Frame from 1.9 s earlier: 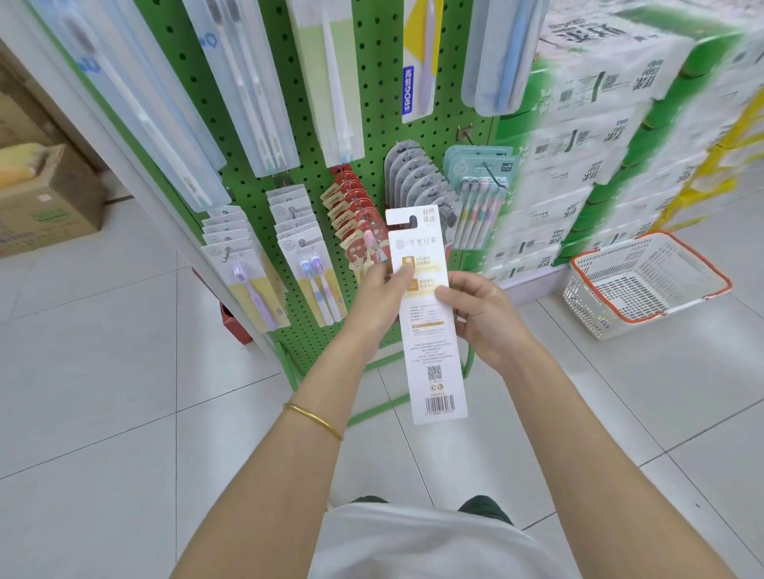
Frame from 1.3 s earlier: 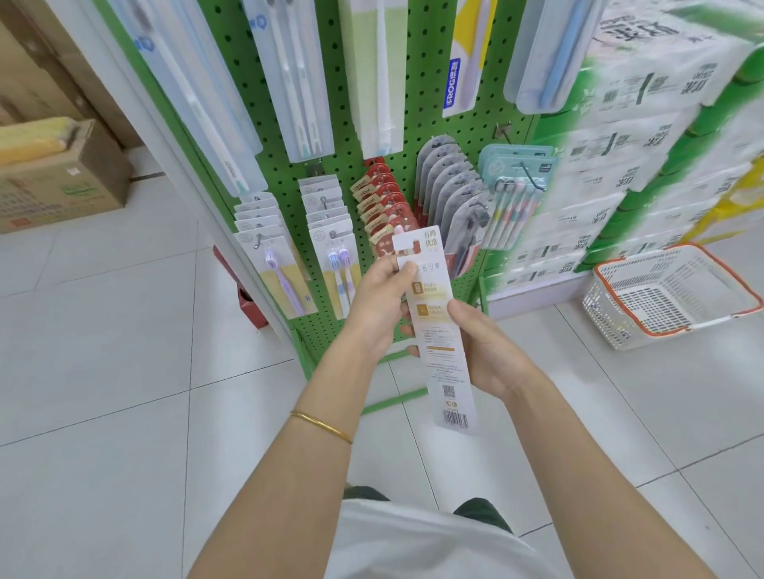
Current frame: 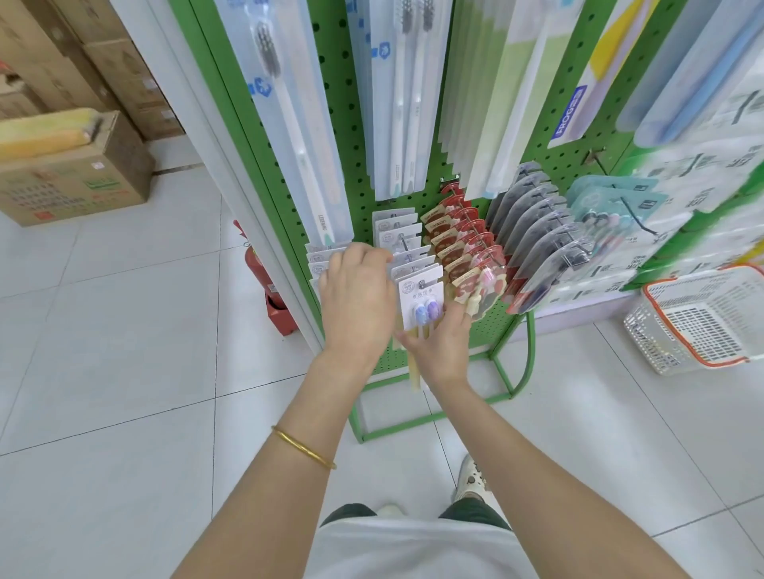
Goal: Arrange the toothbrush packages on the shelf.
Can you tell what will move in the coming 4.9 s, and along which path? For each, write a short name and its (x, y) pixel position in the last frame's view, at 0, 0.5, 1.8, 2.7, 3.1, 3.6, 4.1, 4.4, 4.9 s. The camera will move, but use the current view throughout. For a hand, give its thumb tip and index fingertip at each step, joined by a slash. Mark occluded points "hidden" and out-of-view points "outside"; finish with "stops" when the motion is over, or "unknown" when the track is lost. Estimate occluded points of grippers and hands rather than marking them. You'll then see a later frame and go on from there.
blue and purple twin toothbrush pack: hidden hidden hidden (409, 336) (501, 411) (571, 397) (651, 376) (666, 376) (624, 373)
left hand: (371, 272)/(383, 250) (371, 264)/(384, 230) (361, 271)/(371, 253) (394, 373)/(400, 349) (453, 370)/(468, 339) (560, 329)/(535, 288) (623, 452)/(610, 376) (640, 499)/(615, 379) (587, 466)/(598, 436)
right hand: (394, 331)/(435, 309) (387, 324)/(428, 305) (429, 329)/(448, 285) (447, 379)/(456, 337) (499, 388)/(489, 383) (573, 362)/(562, 364) (649, 353)/(655, 355) (673, 345)/(672, 349) (618, 363)/(626, 361)

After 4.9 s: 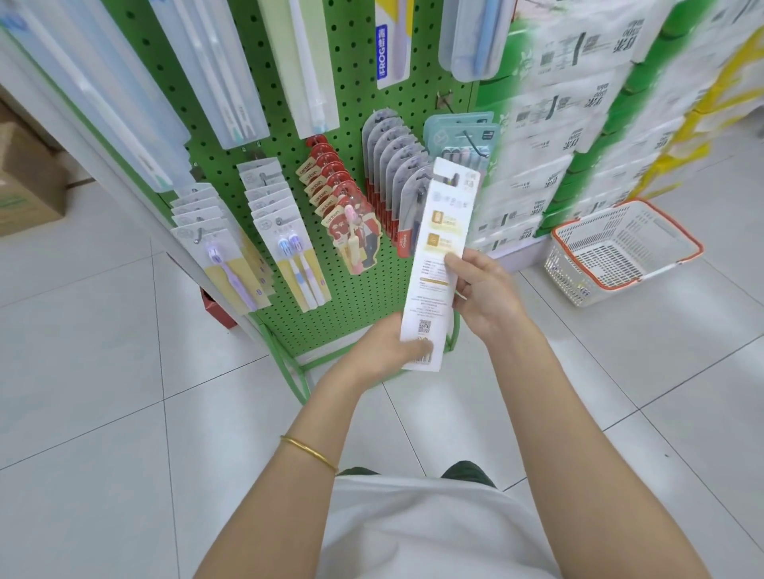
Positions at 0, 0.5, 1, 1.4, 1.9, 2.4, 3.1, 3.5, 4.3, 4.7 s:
blue and purple twin toothbrush pack: (438, 263) (385, 314) (304, 303) (305, 282) (298, 263) (293, 258) stops
left hand: (428, 349)/(437, 324) (362, 240)/(367, 228) (280, 233)/(281, 223) (231, 231)/(244, 208) (224, 218)/(238, 195) (230, 210)/(244, 180) (234, 194)/(252, 176) (225, 194)/(247, 179) (239, 248)/(243, 230) (239, 268)/(245, 252)
right hand: (443, 260)/(443, 254) (395, 305)/(394, 301) (289, 287)/(303, 277) (277, 283)/(318, 255) (275, 278)/(312, 258) (274, 270)/(309, 252) (306, 239)/(313, 222) (307, 239)/(311, 226) (315, 261)/(326, 246) (327, 271)/(336, 251)

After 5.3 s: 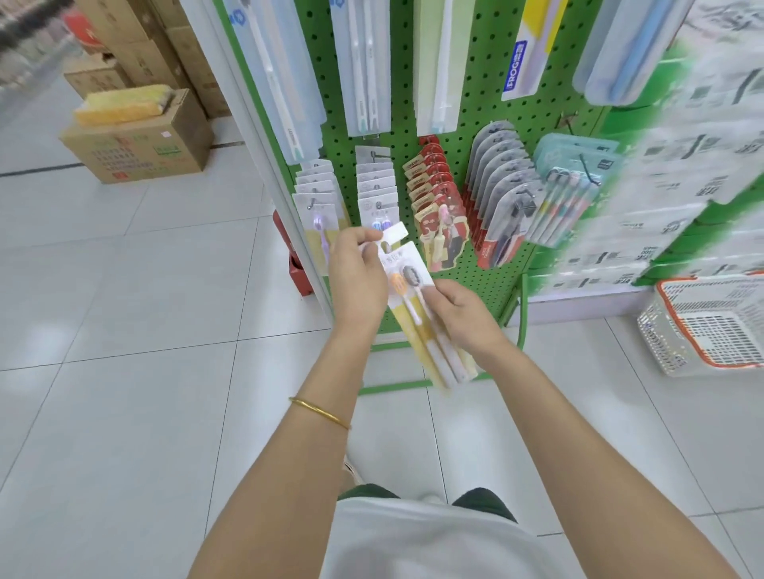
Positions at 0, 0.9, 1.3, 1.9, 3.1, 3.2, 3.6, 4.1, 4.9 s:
orange and gray twin toothbrush pack: (421, 308) (473, 281) (475, 258) (429, 289) (385, 252) (384, 252) (385, 242) stops
left hand: (363, 243)/(375, 231) (490, 346)/(456, 260) (468, 358)/(452, 266) (409, 219)/(408, 213) (337, 191)/(352, 177) (338, 189)/(353, 176) (339, 187)/(353, 169) (353, 173)/(365, 143) (353, 171)/(366, 163)
right hand: (425, 286)/(425, 309) (488, 248)/(479, 249) (487, 227)/(470, 237) (430, 273)/(429, 269) (364, 252)/(396, 248) (363, 252)/(396, 248) (364, 242)/(396, 236) (384, 225)/(410, 199) (402, 206)/(404, 173)

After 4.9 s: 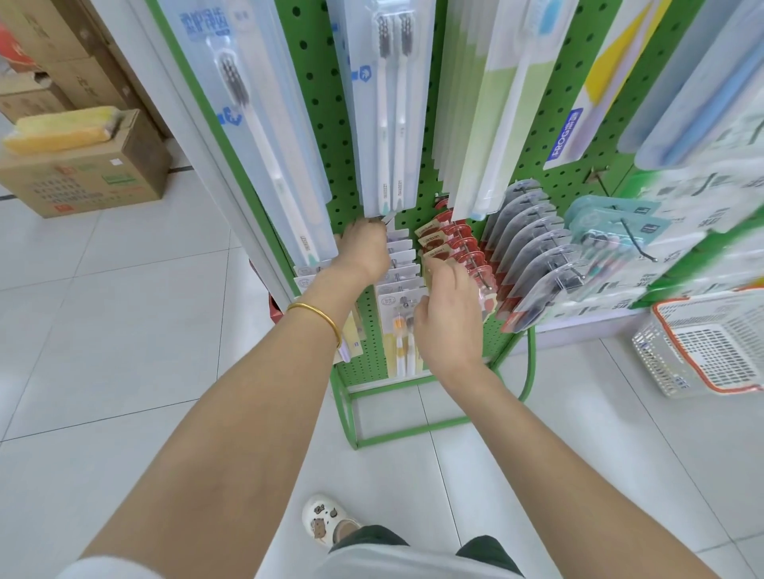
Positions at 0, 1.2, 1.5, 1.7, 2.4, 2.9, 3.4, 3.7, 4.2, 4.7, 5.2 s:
blue and purple twin toothbrush pack: hidden (362, 307) (397, 405) (421, 419) (498, 359) (477, 344) (474, 406) (463, 403) (444, 382) (414, 358) (407, 334)
left hand: (363, 250)/(375, 236) (375, 329)/(363, 307) (359, 376)/(370, 344) (360, 367)/(376, 354) (523, 437)/(478, 364) (499, 448)/(485, 393) (455, 329)/(450, 313) (441, 332)/(444, 315) (392, 333)/(388, 303) (388, 332)/(381, 294) (395, 334)/(378, 288)
right hand: (433, 301)/(432, 258) (428, 348)/(427, 303) (411, 383)/(412, 347) (423, 405)/(422, 414) (504, 337)/(509, 355) (512, 332)/(495, 333) (482, 389)/(476, 384) (477, 379)/(425, 369) (415, 369)/(436, 350) (390, 354)/(423, 344) (401, 332)/(415, 323)

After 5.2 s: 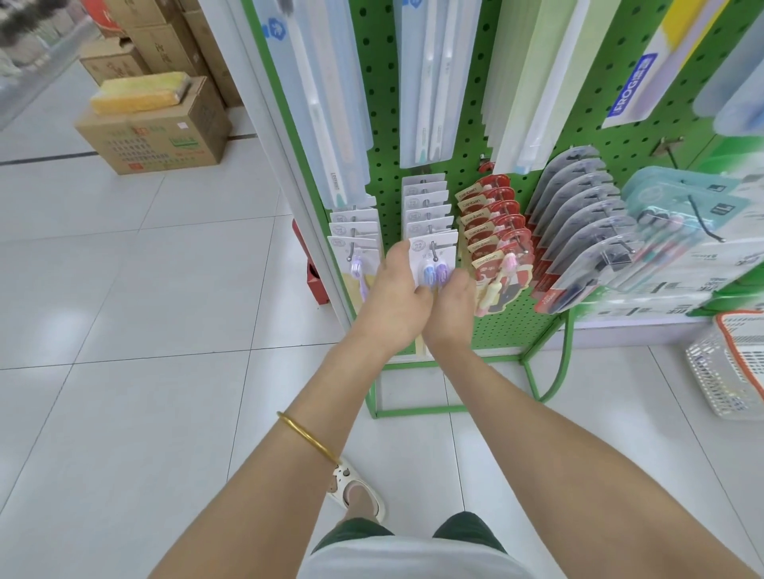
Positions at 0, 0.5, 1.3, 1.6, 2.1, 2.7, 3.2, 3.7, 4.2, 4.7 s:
single purple toothbrush pack: (358, 277) (358, 277) (358, 277) (358, 277) (351, 292) (344, 312) (380, 405) (444, 416) (529, 407) (513, 416)
left hand: (422, 286)/(410, 240) (418, 290)/(398, 248) (316, 271)/(318, 235) (330, 252)/(333, 229) (334, 236)/(334, 233) (307, 246)/(304, 248) (327, 312)/(326, 308) (461, 418)/(426, 349) (496, 521)/(501, 403) (482, 497)/(503, 455)
right hand: (428, 291)/(444, 284) (425, 293)/(444, 282) (379, 294)/(399, 263) (362, 280)/(381, 253) (365, 281)/(379, 256) (365, 299)/(382, 271) (383, 358)/(383, 370) (468, 372)/(468, 379) (557, 369)/(533, 365) (518, 409)/(522, 394)

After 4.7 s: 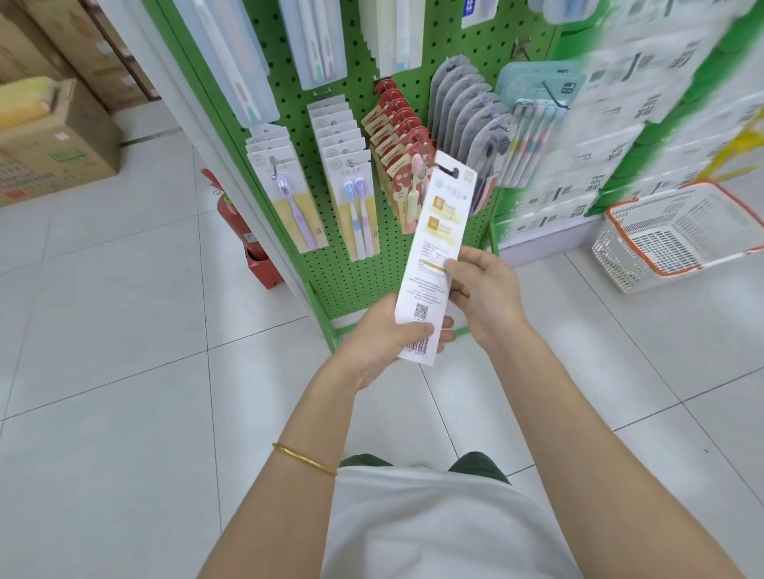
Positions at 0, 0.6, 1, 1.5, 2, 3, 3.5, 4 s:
single purple toothbrush pack: (436, 258) (377, 301) (339, 284) (316, 248) (307, 233) (296, 220) stops
single purple toothbrush pack: (290, 201) (290, 201) (290, 201) (290, 201) (290, 201) (282, 205) (288, 300) (385, 318)
left hand: (429, 333)/(439, 300) (356, 225)/(361, 221) (309, 208)/(314, 201) (249, 210)/(250, 198) (229, 173)/(235, 153) (237, 175)/(244, 181) (237, 258)/(246, 260) (328, 221)/(310, 214)
right hand: (444, 266)/(445, 256) (394, 302)/(390, 289) (323, 261)/(309, 272) (282, 250)/(323, 223) (280, 245)/(319, 225) (303, 249)/(332, 218) (319, 285)/(339, 265) (387, 285)/(399, 310)

